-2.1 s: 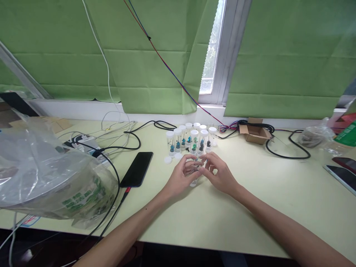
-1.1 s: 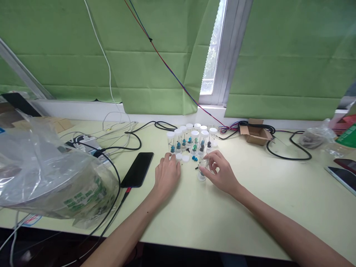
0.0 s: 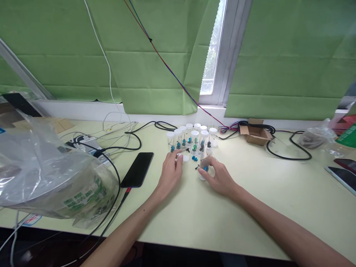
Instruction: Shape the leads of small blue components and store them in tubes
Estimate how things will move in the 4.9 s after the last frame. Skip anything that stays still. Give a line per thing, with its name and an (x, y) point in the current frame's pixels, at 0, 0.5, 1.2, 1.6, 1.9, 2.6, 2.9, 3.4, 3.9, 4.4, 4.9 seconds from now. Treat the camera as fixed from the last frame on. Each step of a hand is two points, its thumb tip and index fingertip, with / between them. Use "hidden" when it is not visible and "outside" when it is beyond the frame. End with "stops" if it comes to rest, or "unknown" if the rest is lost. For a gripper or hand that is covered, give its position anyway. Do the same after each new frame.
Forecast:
clear plastic tube with blue components: (205, 168) (203, 171) (203, 172) (203, 174) (203, 174) (202, 176) (202, 177) stops
white tube cap: (179, 156) (181, 159) (183, 161) (184, 162) (184, 164) (182, 164) (182, 164) (181, 165) stops
left hand: (182, 155)/(183, 152) (180, 150)/(186, 161) (190, 157)/(189, 164) (191, 161)/(190, 164) (191, 162)/(189, 166) (188, 160)/(186, 169) (187, 160)/(185, 169) (187, 160)/(184, 171) (187, 160)/(184, 170) (194, 164)/(188, 169) (191, 163)/(187, 170)
right hand: (201, 169)/(203, 169) (198, 175)/(198, 169) (199, 177)/(196, 169) (198, 178)/(196, 170) (197, 179)/(195, 171) (196, 179)/(194, 174) (194, 179)/(193, 175) (195, 181)/(193, 177) (195, 181)/(193, 177) (195, 181)/(194, 179) (194, 183)/(194, 180)

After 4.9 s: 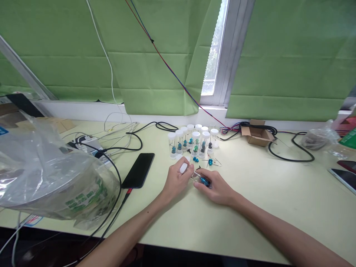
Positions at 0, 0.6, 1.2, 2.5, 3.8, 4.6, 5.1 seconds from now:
clear plastic tube with blue components: (202, 180) (202, 181) (200, 175) (173, 159) (170, 151) (168, 152) (155, 160)
white tube cap: (183, 168) (183, 168) (189, 165) (173, 149) (168, 140) (166, 141) (140, 149)
left hand: (193, 164)/(188, 171) (193, 165)/(189, 173) (197, 171)/(194, 157) (209, 197)/(206, 206) stops
right hand: (196, 184)/(195, 181) (196, 185)/(194, 181) (196, 179)/(196, 175) (170, 161)/(172, 149) (167, 154)/(165, 141) (166, 148)/(167, 138) (162, 150)/(167, 144)

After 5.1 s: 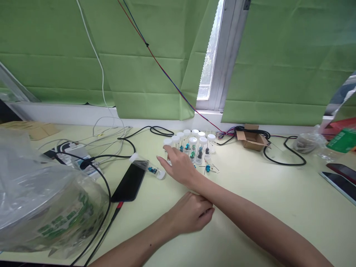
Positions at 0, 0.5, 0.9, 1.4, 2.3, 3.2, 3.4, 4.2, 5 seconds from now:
clear plastic tube with blue components: (150, 169) (141, 175) (158, 166) (162, 164) stops
white tube cap: (134, 158) (128, 173) (150, 155) (161, 152) stops
left hand: (209, 210)/(207, 217) (208, 210)/(206, 217) (210, 211)/(207, 220) (210, 212)/(206, 221) (209, 212)/(202, 218) (208, 211)/(202, 218) (209, 211)/(201, 218) (209, 209)/(199, 214) (190, 180)/(190, 170)
right hand: (158, 159)/(163, 151) (148, 180)/(150, 177) (159, 175)/(158, 167) (161, 175)/(165, 167) (215, 137)/(210, 132) (222, 147)/(224, 145) (221, 148)/(221, 144) (219, 159)/(231, 144) (228, 159)/(232, 153)

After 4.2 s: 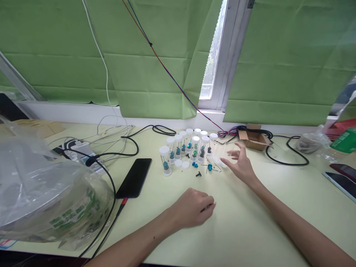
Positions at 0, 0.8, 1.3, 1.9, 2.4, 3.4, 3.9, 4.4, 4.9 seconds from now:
blue component with wire leads: (195, 165) (195, 165) (196, 166) (196, 166) (198, 170) (202, 172) (211, 185) stops
left hand: (211, 206)/(202, 211) (193, 178)/(192, 168) (193, 170)/(199, 167) (197, 169)/(199, 167) (197, 171)/(199, 170) (204, 173)/(205, 173) (213, 189)/(215, 187) (213, 189)/(216, 191) (214, 190)/(216, 191)
right hand: (221, 158)/(233, 143) (230, 157)/(235, 152) (212, 172)/(208, 167) (212, 171)/(208, 169) (209, 174)/(205, 171) (213, 172)/(209, 163) (218, 171)/(211, 165) (217, 168)/(211, 164) (218, 169)/(212, 167)

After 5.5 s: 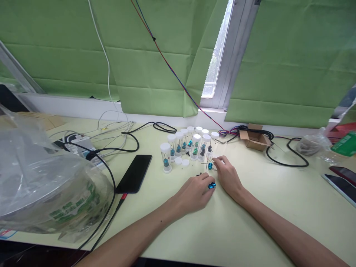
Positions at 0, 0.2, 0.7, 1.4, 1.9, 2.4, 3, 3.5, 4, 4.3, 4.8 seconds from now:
blue component with wire leads: (212, 185) (211, 183) (198, 167) (198, 168) (198, 169) (198, 170) (199, 171) (200, 174) (194, 169) (191, 166) (193, 168)
left hand: (212, 188)/(215, 189) (212, 186)/(215, 187) (202, 167)/(200, 167) (202, 169)/(203, 166) (203, 170)/(204, 167) (203, 170)/(205, 167) (204, 167)/(206, 175) (205, 167)/(206, 173) (200, 160)/(199, 167) (194, 156)/(194, 162) (197, 158)/(196, 166)
right hand: (219, 165)/(211, 161) (217, 164)/(210, 161) (217, 164)/(211, 162) (216, 165)/(211, 164) (214, 166)/(210, 164) (214, 166)/(209, 164) (213, 167)/(207, 165) (213, 166)/(207, 164) (213, 167)/(211, 160) (204, 176)/(200, 171) (206, 174)/(203, 173)

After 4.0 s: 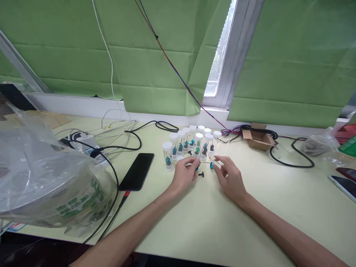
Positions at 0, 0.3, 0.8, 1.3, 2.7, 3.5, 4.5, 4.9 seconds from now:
blue component with wire leads: (196, 168) (193, 165) (195, 167) (201, 172) (194, 166) (193, 165) (201, 175) (201, 176)
blue component with wire leads: (212, 165) (212, 165) (212, 165) (212, 165) hidden hidden (202, 172) (202, 172)
small black T-shaped part: (201, 174) (201, 174) (206, 171) (209, 170) hidden hidden hidden hidden
left hand: (202, 158)/(202, 166) (196, 155)/(196, 161) (199, 156)/(198, 165) (205, 164)/(205, 172) (195, 156)/(195, 164) (195, 155)/(195, 163) (205, 163)/(203, 172) (205, 162)/(203, 172)
right hand: (216, 166)/(213, 159) (206, 175)/(202, 170) (208, 173)/(204, 172) (210, 172)/(207, 170) (199, 168)/(198, 170) (202, 168)/(197, 165) (206, 169)/(207, 177) (206, 169)/(208, 177)

